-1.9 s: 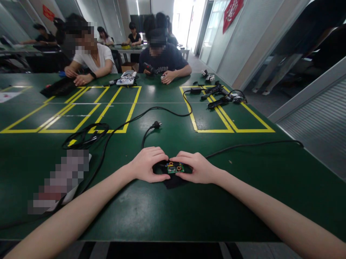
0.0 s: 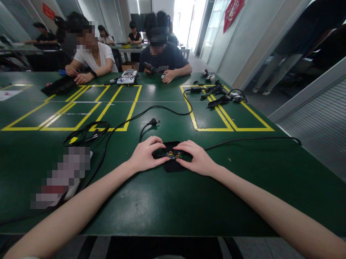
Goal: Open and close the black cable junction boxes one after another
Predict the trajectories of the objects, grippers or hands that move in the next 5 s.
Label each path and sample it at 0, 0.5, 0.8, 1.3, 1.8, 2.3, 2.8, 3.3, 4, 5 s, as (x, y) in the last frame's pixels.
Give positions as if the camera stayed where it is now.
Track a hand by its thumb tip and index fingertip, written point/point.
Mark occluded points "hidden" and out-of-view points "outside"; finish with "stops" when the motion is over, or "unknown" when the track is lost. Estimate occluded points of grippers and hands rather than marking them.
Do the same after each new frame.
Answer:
left hand: (168, 157)/(165, 149) (163, 153)/(166, 151) (162, 151)/(164, 150) (162, 152)/(164, 150) (161, 150)/(161, 151) (162, 151)/(163, 151) (169, 170)/(167, 157) (165, 164)/(166, 154) (159, 157)/(162, 153) (159, 156)/(160, 157)
right hand: (177, 159)/(172, 151) (178, 158)/(172, 151) (178, 156)/(172, 149) (178, 155)/(173, 144) (190, 150)/(189, 152) (193, 150)/(192, 152) (194, 155)/(192, 156) (192, 155)/(190, 156) (190, 153)/(184, 153) (183, 159)/(182, 156)

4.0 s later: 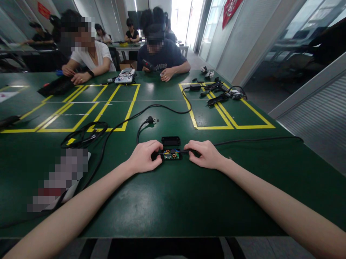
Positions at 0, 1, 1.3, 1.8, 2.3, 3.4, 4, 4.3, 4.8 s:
black junction box lid: (171, 141) (171, 141) (171, 141) (172, 144) (172, 145) (172, 145) (172, 146) (173, 148) (173, 153)
left hand: (158, 157)/(162, 153) (158, 156)/(159, 157) (159, 155)/(158, 158) (168, 162)/(166, 147) (167, 162)/(167, 147) (167, 161)/(169, 139) (167, 162)/(168, 143) (167, 163)/(168, 145) (168, 162)/(168, 148)
right hand: (190, 152)/(184, 152) (182, 158)/(182, 156) (182, 159)/(181, 156) (180, 151)/(174, 147) (182, 147)/(178, 147) (180, 147)/(178, 140) (183, 142)/(178, 142) (183, 144)/(179, 146) (183, 146)/(180, 151)

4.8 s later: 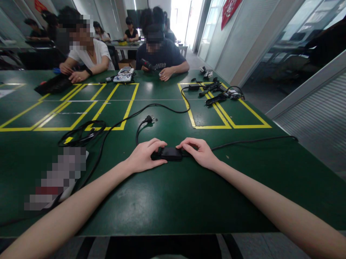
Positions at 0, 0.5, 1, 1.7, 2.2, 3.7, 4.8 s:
left hand: (166, 161)/(166, 147) (166, 156)/(166, 149) (166, 156)/(167, 149) (168, 160)/(167, 152) (169, 161)/(170, 151) (170, 161)/(164, 153) (170, 159)/(162, 154)
right hand: (181, 145)/(178, 150) (176, 159)/(170, 149) (176, 156)/(170, 150) (174, 160)/(170, 153) (173, 162)/(171, 153) (177, 159)/(168, 151) (175, 160)/(163, 156)

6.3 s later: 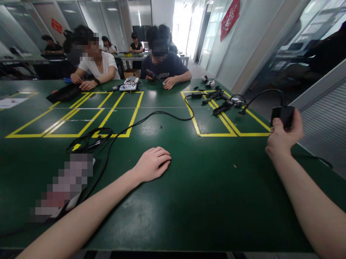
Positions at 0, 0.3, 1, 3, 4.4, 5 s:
black junction box with circuit board and cable: hidden (252, 127) (247, 130) (235, 133) (181, 167) (181, 165)
black junction box lid: hidden (252, 123) (247, 127) hidden (177, 156) (176, 154)
left hand: (169, 162)/(172, 161) (169, 161)/(172, 161) (170, 162)/(171, 162) (170, 162)/(171, 162) (176, 174)/(175, 158) (177, 177)/(173, 155)

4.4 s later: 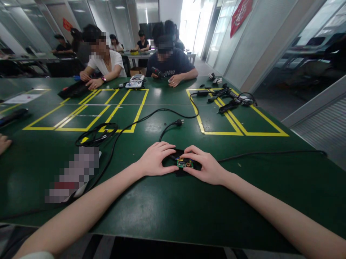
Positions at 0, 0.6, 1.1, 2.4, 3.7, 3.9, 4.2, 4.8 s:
black junction box with circuit board and cable: (184, 163) (184, 162) (183, 161) (179, 156) (178, 155) (178, 153) (178, 159) (179, 165)
black junction box lid: (180, 153) (179, 151) (178, 149) (178, 145) stops
left hand: (178, 170)/(178, 155) (179, 173)/(175, 151) (175, 159)/(172, 153) (172, 152)/(171, 152) (170, 151)/(167, 153) (168, 150)/(167, 153) (167, 159)/(166, 159) (175, 173)/(169, 162)
right hand: (184, 168)/(179, 160) (183, 168)/(180, 158) (184, 167)/(179, 156) (187, 158)/(184, 150) (194, 156)/(193, 155) (195, 153)/(195, 155) (194, 159)/(196, 161) (194, 162)/(197, 165)

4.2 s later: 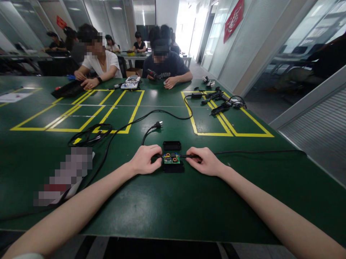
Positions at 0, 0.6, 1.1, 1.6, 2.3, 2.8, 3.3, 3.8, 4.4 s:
left hand: (161, 159)/(160, 159) (169, 173)/(163, 162) (168, 165)/(165, 156) (161, 159)/(163, 156) (161, 158)/(161, 161) (161, 157)/(161, 161) (164, 155)/(165, 154) (169, 167)/(166, 152) (169, 166)/(166, 154)
right hand: (187, 159)/(189, 161) (187, 162)/(190, 164) (187, 159)/(189, 161) (185, 155)/(189, 160) (183, 159)/(182, 160) (183, 158)/(182, 159) (181, 154)/(175, 147) (182, 156)/(176, 153) (181, 156)/(176, 151)

